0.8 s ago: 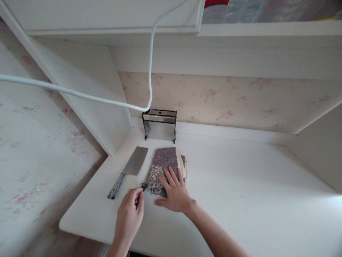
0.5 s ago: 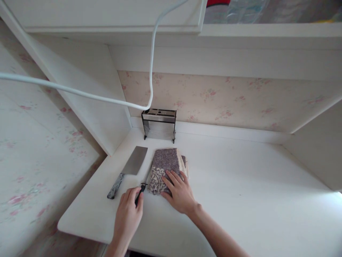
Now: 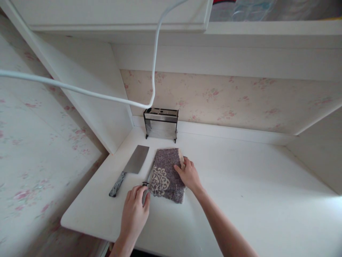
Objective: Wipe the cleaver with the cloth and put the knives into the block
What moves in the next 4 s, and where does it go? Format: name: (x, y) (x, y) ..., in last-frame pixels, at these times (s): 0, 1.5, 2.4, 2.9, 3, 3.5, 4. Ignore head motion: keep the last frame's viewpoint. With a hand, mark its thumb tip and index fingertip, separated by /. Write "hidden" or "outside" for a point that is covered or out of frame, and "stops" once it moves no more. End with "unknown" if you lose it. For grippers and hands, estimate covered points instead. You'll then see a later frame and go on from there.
purple-grey patterned cloth: (167, 174) (173, 183) (176, 182) (180, 194) (180, 193) (180, 192) (180, 190)
left hand: (149, 194)/(148, 189) (145, 193)/(145, 185) (145, 193)/(144, 191) (144, 191)/(143, 193) stops
right hand: (178, 166)/(183, 159) (189, 180)/(192, 168) (187, 203)/(176, 191) (191, 222)/(182, 199) (188, 222)/(183, 197) (194, 216)/(179, 195) (193, 217)/(178, 194)

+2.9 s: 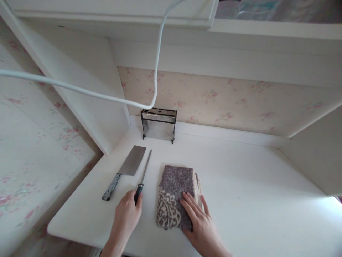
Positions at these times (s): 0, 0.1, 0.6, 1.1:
right hand: (188, 226)/(179, 201) (185, 226)/(180, 200) (191, 219)/(176, 198) (191, 220)/(175, 196)

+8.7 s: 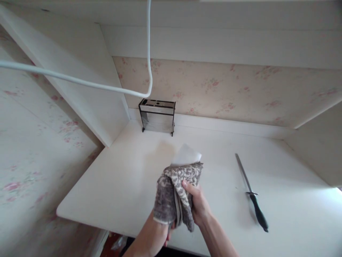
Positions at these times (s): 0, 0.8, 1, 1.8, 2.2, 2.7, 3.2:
purple-grey patterned cloth: (177, 191) (197, 177) (219, 170) (184, 188) (196, 181) (230, 181) (201, 199)
cleaver with grey marbled handle: (182, 166) (175, 199) (168, 193) (190, 163) (173, 187) (174, 187) (184, 180)
left hand: (176, 211)/(175, 227) (172, 218)/(170, 233) (159, 217)/(160, 227) (153, 199)/(163, 185) (161, 199)/(163, 190) (157, 200)/(158, 198) (180, 205)/(180, 220)
right hand: (181, 182)/(177, 176) (198, 167)/(196, 164) (227, 159)/(217, 158) (190, 177)/(188, 173) (203, 172)/(202, 168) (243, 174)/(236, 171) (206, 183)/(202, 185)

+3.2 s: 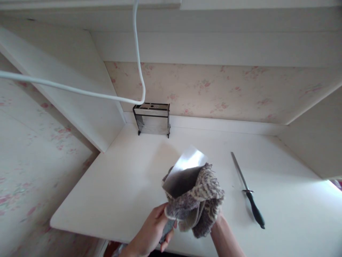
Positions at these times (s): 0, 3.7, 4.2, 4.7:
purple-grey patterned cloth: (197, 200) hidden (281, 207) hidden
cleaver with grey marbled handle: (179, 182) (230, 188) (228, 186) (228, 174)
left hand: (175, 207)/(176, 223) (226, 212)/(219, 191) (232, 212)/(224, 191) (230, 227)/(237, 211)

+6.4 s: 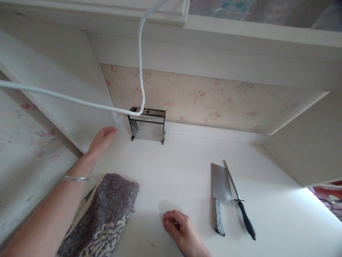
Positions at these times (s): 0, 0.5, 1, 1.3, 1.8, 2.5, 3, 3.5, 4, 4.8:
cleaver with grey marbled handle: (220, 193) (220, 193) (220, 193) (220, 193) (220, 193) (220, 193) (234, 200) (234, 199) (312, 250) (247, 144)
steel knife block with black trim: (148, 126) (154, 132) (161, 138) (165, 142) (187, 152) (190, 155) stops
right hand: (166, 221)/(163, 222) (165, 220)/(163, 222) (167, 219)/(165, 220) (188, 221)/(184, 208) (215, 213)/(221, 204) (245, 219)/(241, 216) (252, 213)/(256, 210) (265, 216)/(260, 213) (260, 215)/(260, 212) (257, 215)/(263, 212)

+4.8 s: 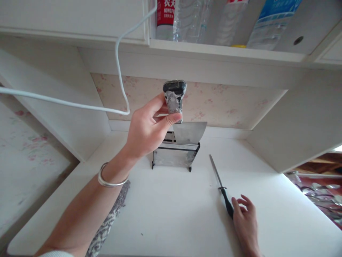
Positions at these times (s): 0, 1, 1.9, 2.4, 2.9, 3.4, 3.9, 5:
honing steel with black handle: (221, 186) (221, 186) (221, 186) (221, 186) (222, 187) (219, 154) (213, 99) (193, 102)
cleaver with grey marbled handle: (184, 124) (188, 120) (181, 135) stops
left hand: (182, 114)/(179, 96) (193, 106)/(191, 94) (184, 131)/(181, 126) (186, 135)/(184, 129) (157, 141)/(158, 140) (149, 195)/(151, 196) (151, 203)/(153, 210) (148, 202)/(152, 205)
right hand: (233, 197)/(241, 195) (230, 196)/(234, 196) (225, 196)/(228, 195) (224, 196)/(227, 195) (227, 202)/(230, 200) unknown

